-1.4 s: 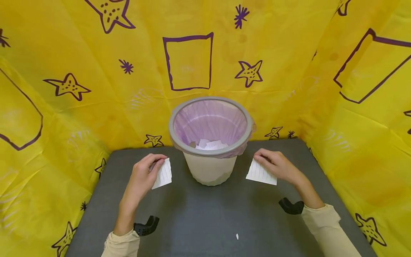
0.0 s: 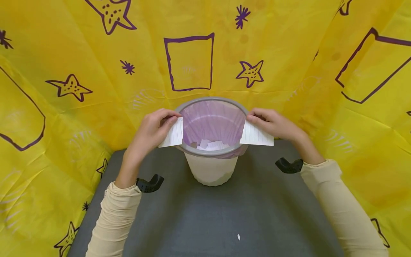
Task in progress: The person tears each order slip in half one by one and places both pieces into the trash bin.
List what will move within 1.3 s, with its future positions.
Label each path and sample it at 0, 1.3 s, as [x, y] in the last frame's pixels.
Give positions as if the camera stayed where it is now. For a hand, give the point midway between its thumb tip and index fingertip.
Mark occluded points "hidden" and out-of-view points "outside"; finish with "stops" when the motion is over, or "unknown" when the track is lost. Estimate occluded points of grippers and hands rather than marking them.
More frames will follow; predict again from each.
left hand: [175, 118] [202, 114]
right hand: [248, 122] [220, 115]

